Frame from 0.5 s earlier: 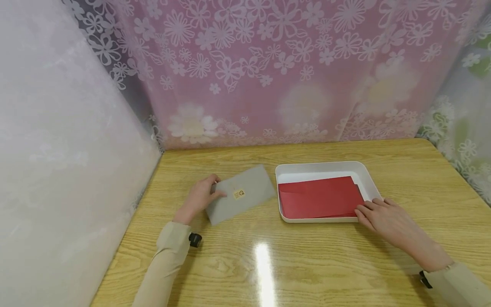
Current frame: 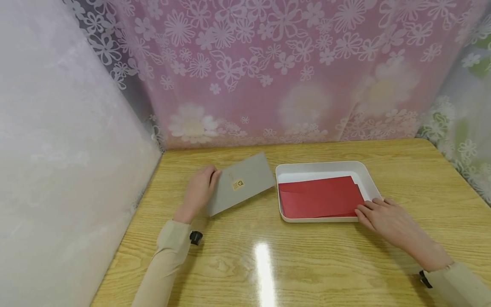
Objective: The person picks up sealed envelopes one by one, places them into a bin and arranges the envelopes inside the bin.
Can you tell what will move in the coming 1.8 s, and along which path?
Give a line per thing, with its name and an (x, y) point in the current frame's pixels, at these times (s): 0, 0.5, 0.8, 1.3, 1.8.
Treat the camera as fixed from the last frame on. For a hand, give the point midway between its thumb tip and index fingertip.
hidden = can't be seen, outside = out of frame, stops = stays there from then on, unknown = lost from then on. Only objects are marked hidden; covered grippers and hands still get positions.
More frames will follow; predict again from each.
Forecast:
gray envelope with gold seal: (239, 184) (246, 175) (263, 173) (306, 170) (319, 190)
left hand: (225, 175) (231, 165) (248, 162) (286, 159) (305, 173)

